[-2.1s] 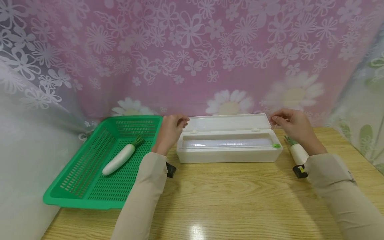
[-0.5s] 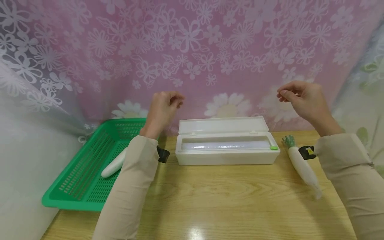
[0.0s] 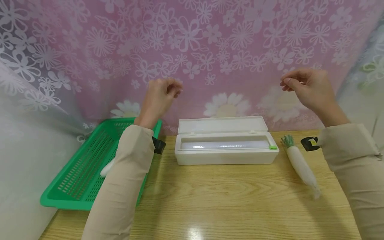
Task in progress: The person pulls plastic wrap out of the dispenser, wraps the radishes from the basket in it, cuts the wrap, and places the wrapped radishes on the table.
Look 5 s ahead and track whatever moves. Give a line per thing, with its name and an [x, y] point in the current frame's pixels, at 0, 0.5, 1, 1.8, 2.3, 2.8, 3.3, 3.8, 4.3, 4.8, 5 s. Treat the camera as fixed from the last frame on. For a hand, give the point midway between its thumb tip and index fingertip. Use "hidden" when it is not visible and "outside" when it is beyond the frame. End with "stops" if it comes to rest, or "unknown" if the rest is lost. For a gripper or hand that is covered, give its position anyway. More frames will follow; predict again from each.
clear plastic wrap sheet: [229, 114] [229, 110] [230, 110] [236, 128] [239, 175] [234, 194] stops
left hand: [184, 88] [182, 81] [180, 80] [178, 119] [186, 211] [194, 236] [196, 239] [191, 224] [174, 195] [153, 169] [143, 163]
right hand: [286, 81] [289, 71] [294, 71] [319, 105] [323, 197] [296, 235] [289, 233] [287, 219] [281, 217] stops

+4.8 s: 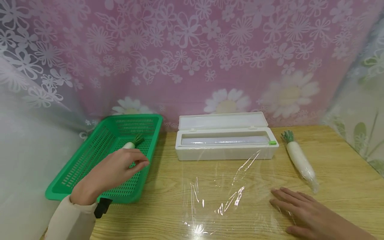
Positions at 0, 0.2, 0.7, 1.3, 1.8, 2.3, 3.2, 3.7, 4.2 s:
white radish with green top: [128, 146] [128, 146] [128, 146] [128, 146] [120, 155] [124, 154] [124, 156] [123, 156] [127, 153]
left hand: [153, 165] [144, 158] [134, 149] [131, 148] [128, 152] [128, 151] [133, 151] [135, 149] [140, 145]

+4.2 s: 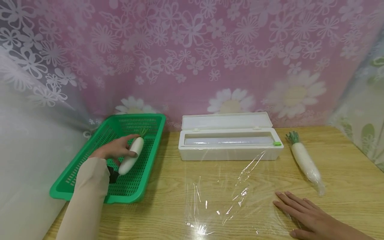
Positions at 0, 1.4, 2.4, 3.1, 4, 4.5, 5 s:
white radish with green top: [132, 155] [152, 143] [180, 149] [199, 157] [216, 165] [225, 170] [233, 178]
left hand: [143, 145] [162, 131] [189, 140] [209, 148] [226, 158] [235, 164] [242, 174]

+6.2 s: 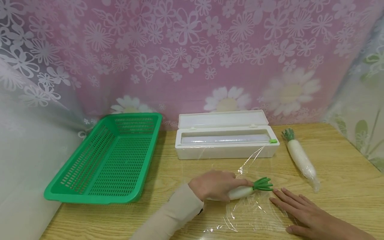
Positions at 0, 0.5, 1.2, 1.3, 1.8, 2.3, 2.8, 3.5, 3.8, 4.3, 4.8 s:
clear plastic wrap sheet: [232, 190] [232, 190] [232, 190] [232, 190] [232, 190] [232, 190] [232, 189] [233, 181] [232, 178] stops
left hand: [244, 192] [249, 199] [245, 195] [243, 195] [225, 189] [201, 217] [193, 226] [193, 209] [192, 197] [193, 189] [193, 189]
right hand: [279, 212] [282, 211] [289, 209] [289, 209] [291, 216] [292, 229] [292, 227] [293, 203] [291, 194] [285, 185] [284, 186]

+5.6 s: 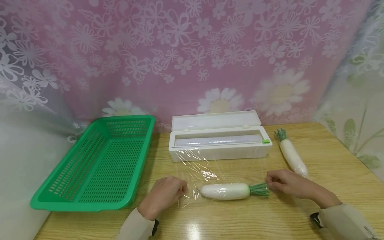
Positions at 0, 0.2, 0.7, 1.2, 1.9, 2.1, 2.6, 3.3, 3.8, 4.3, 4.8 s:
white radish with green top: [229, 191] [229, 191] [231, 203] [230, 196] [229, 191] [229, 189] [228, 185] [227, 181] [226, 179] [225, 174] [224, 171]
clear plastic wrap sheet: [224, 177] [225, 177] [226, 181] [225, 178] [224, 174] [224, 173] [224, 171] [224, 169] [223, 169] [223, 166] [223, 164]
left hand: [186, 192] [187, 192] [191, 191] [198, 200] [208, 195] [208, 191] [205, 185] [202, 184] [201, 182] [201, 176] [197, 173]
right hand: [272, 185] [272, 185] [276, 183] [277, 201] [267, 193] [264, 191] [259, 190] [260, 183] [260, 180] [259, 173] [261, 168]

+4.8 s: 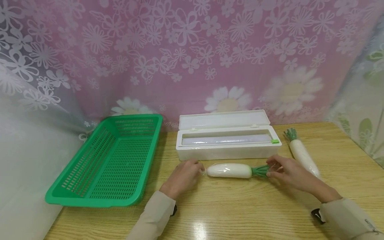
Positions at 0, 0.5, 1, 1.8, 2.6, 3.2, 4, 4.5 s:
left hand: [204, 172] [203, 174] [205, 169] [207, 165] [206, 168] [209, 166] [220, 149] [235, 143]
right hand: [269, 169] [271, 180] [270, 172] [273, 163] [269, 168] [283, 158] [275, 141] [273, 140]

